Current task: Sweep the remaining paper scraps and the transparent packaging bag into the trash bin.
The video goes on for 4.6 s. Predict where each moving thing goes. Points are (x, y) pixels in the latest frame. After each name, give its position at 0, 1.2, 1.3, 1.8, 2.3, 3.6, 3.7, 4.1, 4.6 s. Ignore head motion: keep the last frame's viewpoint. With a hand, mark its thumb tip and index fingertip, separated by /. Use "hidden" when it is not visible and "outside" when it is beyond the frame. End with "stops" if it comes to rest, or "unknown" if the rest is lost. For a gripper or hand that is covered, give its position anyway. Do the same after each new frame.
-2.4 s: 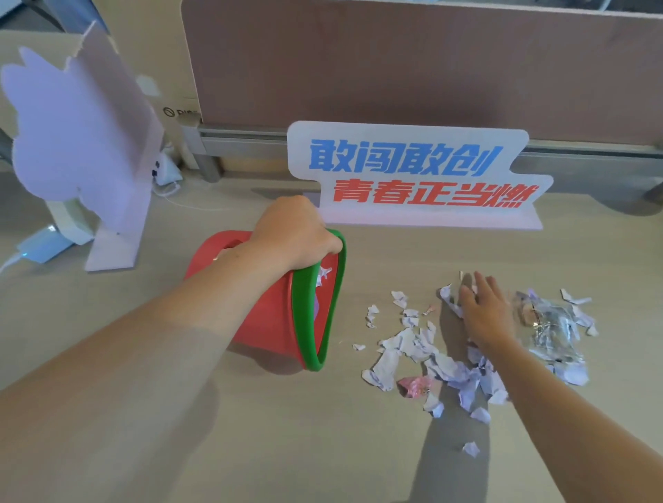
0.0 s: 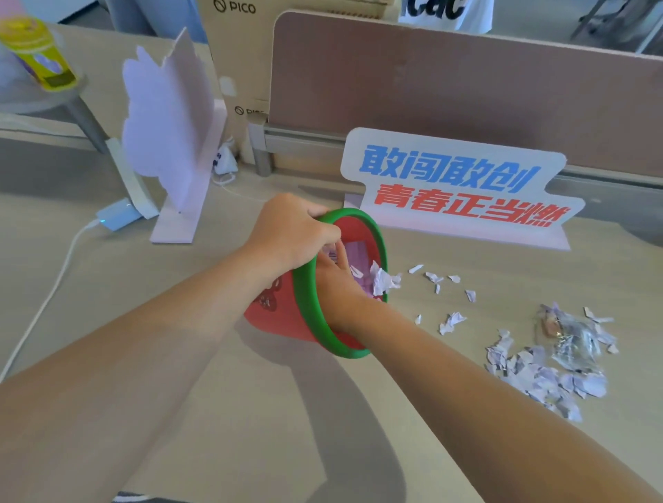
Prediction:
red trash bin with green rim: (321, 285) (333, 231) (325, 222) (331, 253) (319, 297) (332, 276) (334, 278) (339, 277) (358, 288)
bunch of white and pink paper scraps: (363, 278) (390, 336) stops
left hand: (331, 236)/(336, 239) (304, 196)/(325, 188) (275, 204)/(280, 200) (282, 226)/(288, 226) (277, 264)/(283, 257) (291, 238)/(311, 228) (293, 236)/(319, 225) (303, 246)/(306, 240) (330, 254)/(332, 249)
right hand: (296, 279)/(283, 262) (387, 278)/(379, 263) (376, 298)/(368, 281) (387, 348)/(377, 330) (380, 320)/(371, 299) (368, 342)/(366, 343) (372, 336)/(380, 347) (448, 303)/(455, 315) (411, 221)/(370, 250)

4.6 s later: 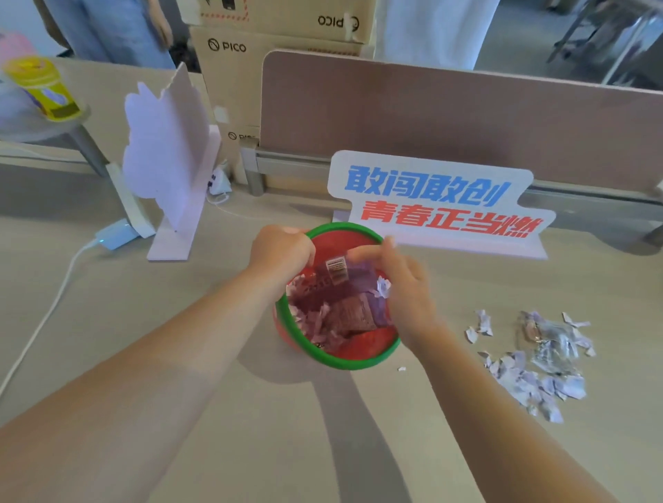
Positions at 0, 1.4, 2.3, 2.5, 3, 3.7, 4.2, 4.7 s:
red trash bin with green rim: (340, 297) (415, 320) (456, 334) (457, 331) (452, 331) (446, 317) (441, 314) (464, 334)
pile of white paper scraps: (524, 383) (524, 383) (512, 370) (516, 373) (509, 317) (505, 348) stops
left hand: (313, 266)/(316, 261) (392, 274)/(413, 267) (429, 294)/(455, 267) (433, 296)/(454, 274) (433, 285)/(446, 254) (426, 275)/(427, 263) (418, 279)/(415, 271) (410, 308)/(423, 304)
right hand: (384, 233)/(348, 261) (513, 402)/(526, 382) (499, 366)/(491, 367) (505, 366)/(508, 379) (513, 290)/(517, 309) (546, 286)/(533, 272) (465, 368)/(451, 350) (540, 328)/(531, 326)

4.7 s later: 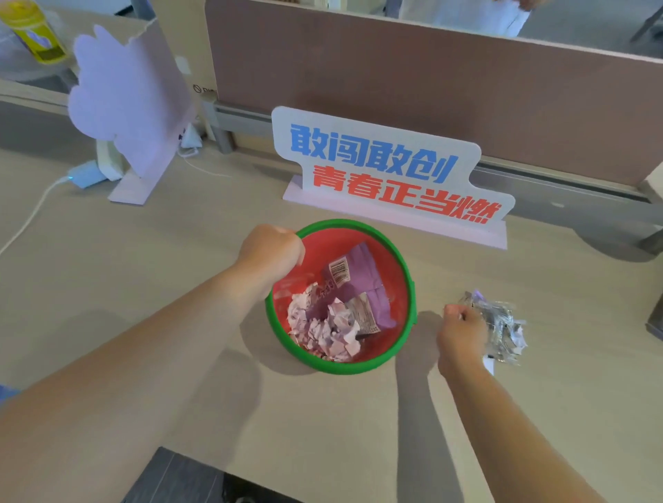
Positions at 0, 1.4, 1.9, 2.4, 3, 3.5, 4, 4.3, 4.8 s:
red trash bin with green rim: (341, 297) (407, 287) (411, 291) (405, 300) (372, 297) (428, 294) (444, 286) (444, 280) (445, 274)
transparent packaging bag: (497, 328) (473, 324) (463, 352) (390, 298) (375, 300) stops
crumpled white paper scrap: hidden (548, 344) (548, 344) (548, 344) (548, 344) (548, 344) (551, 337) (528, 328) (492, 329)
small white paper scrap: hidden (513, 318) (513, 318) (513, 318) (513, 318) (513, 318) (513, 318) (513, 318) (487, 327)
left hand: (294, 264)/(297, 260) (367, 246)/(380, 247) (378, 245)/(400, 243) (382, 247)/(402, 249) (366, 247)/(374, 245) (417, 247)/(423, 245) (449, 236)/(443, 234) (449, 227)/(440, 227) (453, 223)/(444, 224)
right hand: (451, 311)/(442, 308) (441, 350)/(464, 326) (468, 361)/(470, 353) (408, 268)/(410, 286) (394, 278)/(395, 259) (463, 389)/(460, 388) (547, 341)/(552, 332) (543, 337)/(536, 334) (501, 340)/(489, 330)

